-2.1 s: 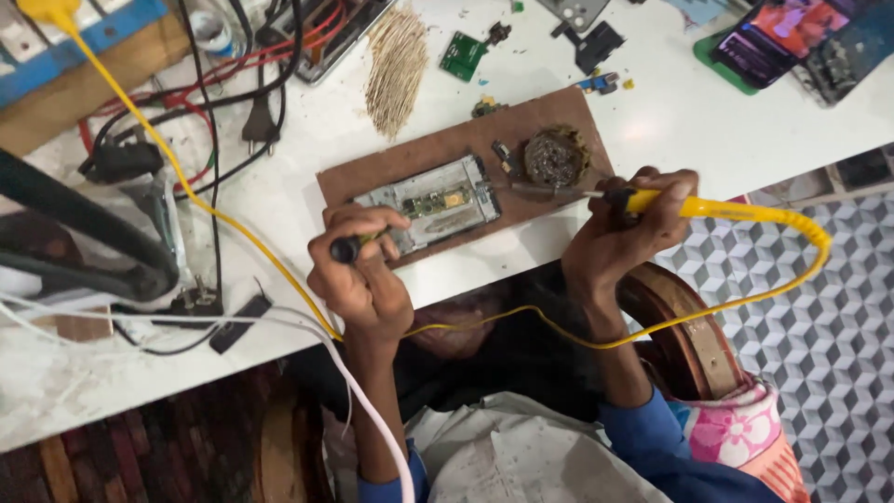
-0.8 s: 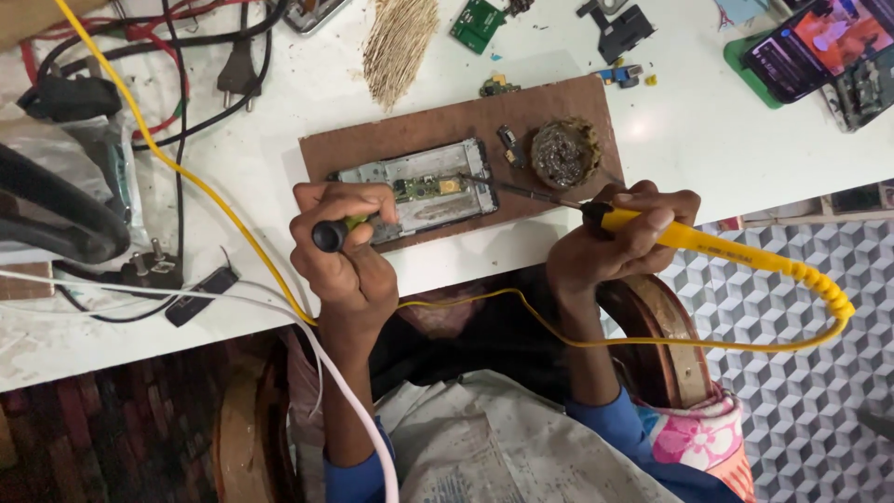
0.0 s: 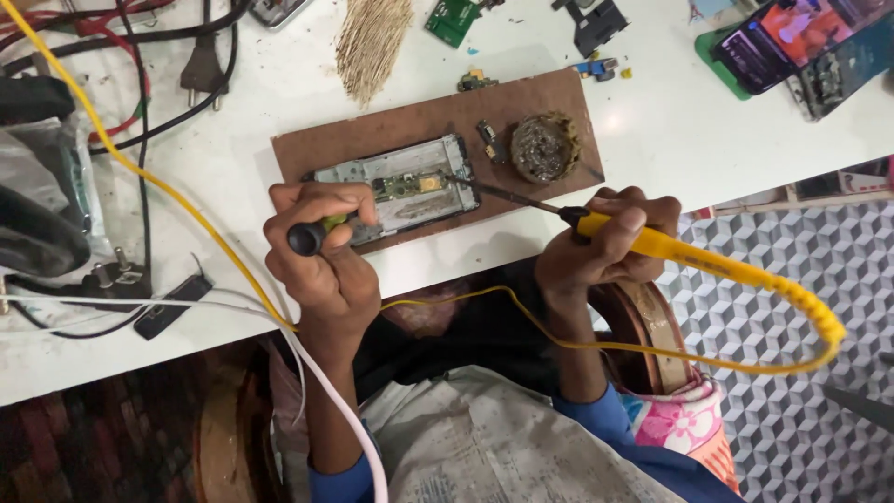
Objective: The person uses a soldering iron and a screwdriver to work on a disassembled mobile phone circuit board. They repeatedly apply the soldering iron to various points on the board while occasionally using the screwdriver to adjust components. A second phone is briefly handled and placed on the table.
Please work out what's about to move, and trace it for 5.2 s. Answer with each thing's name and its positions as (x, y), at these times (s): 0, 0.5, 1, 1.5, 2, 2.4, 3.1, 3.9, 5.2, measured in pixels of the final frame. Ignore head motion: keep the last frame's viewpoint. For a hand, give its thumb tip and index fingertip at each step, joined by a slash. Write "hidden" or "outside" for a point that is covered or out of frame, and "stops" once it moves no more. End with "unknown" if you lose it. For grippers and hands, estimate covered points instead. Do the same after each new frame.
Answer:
yellow soldering iron: (615, 232) (647, 259) (611, 226) (599, 229) (592, 229) (551, 195) (689, 248) (660, 215) (586, 226)
black and green screwdriver: (328, 226) (333, 221) (338, 230) (337, 235) (348, 230) (350, 214) (296, 226) (299, 232) (327, 232)
left hand: (343, 217)/(341, 203) (344, 214)/(344, 199) (346, 218)/(349, 207) (345, 218)/(348, 214) (350, 211)/(358, 206) (352, 203)/(367, 189) (307, 219)/(311, 210) (315, 222)/(316, 209) (337, 222)/(344, 202)
right hand: (634, 208)/(602, 218) (673, 239)/(648, 228) (644, 205)/(599, 212) (625, 209)/(601, 208) (610, 203)/(586, 215) (511, 159)/(529, 203) (737, 243)/(701, 229) (697, 200)/(662, 202) (611, 214)/(576, 219)

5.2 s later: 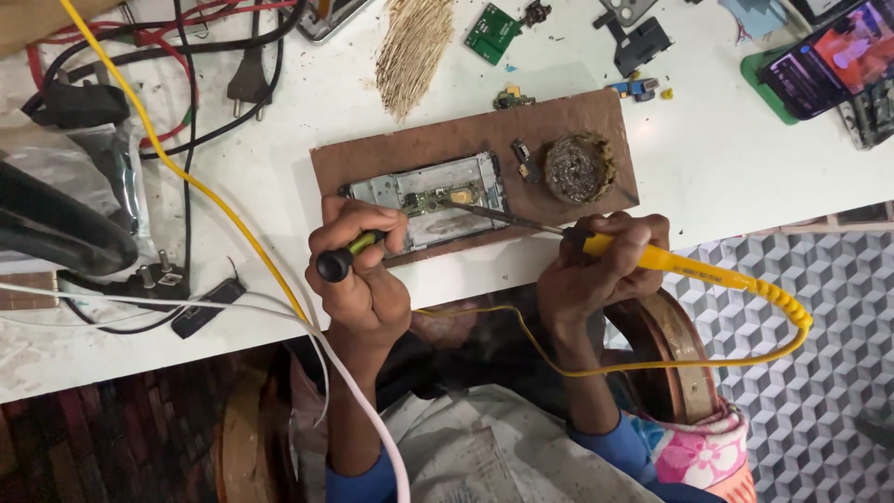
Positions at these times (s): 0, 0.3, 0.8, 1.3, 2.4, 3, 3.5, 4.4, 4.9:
yellow soldering iron: (617, 249) (609, 242) (582, 176) (543, 187) (694, 225) (634, 231) (608, 246) (573, 240) (574, 231)
black and green screwdriver: (360, 246) (362, 239) (357, 221) (346, 202) (321, 219) (315, 222) (315, 219) (318, 216) (314, 212)
left hand: (371, 237)/(378, 216) (374, 225)/(385, 211) (363, 216)/(376, 191) (349, 196)/(366, 177) (330, 221)/(338, 210) (318, 219)/(317, 189) (334, 221)/(325, 181) (320, 211)/(325, 177) (313, 204)/(324, 176)
right hand: (645, 239)/(608, 240) (630, 209)/(607, 232) (531, 167)/(545, 184) (502, 178)/(529, 187) (725, 210)/(695, 212) (663, 216)/(639, 223) (624, 236)/(616, 225) (593, 225)/(576, 227) (599, 212)/(578, 222)

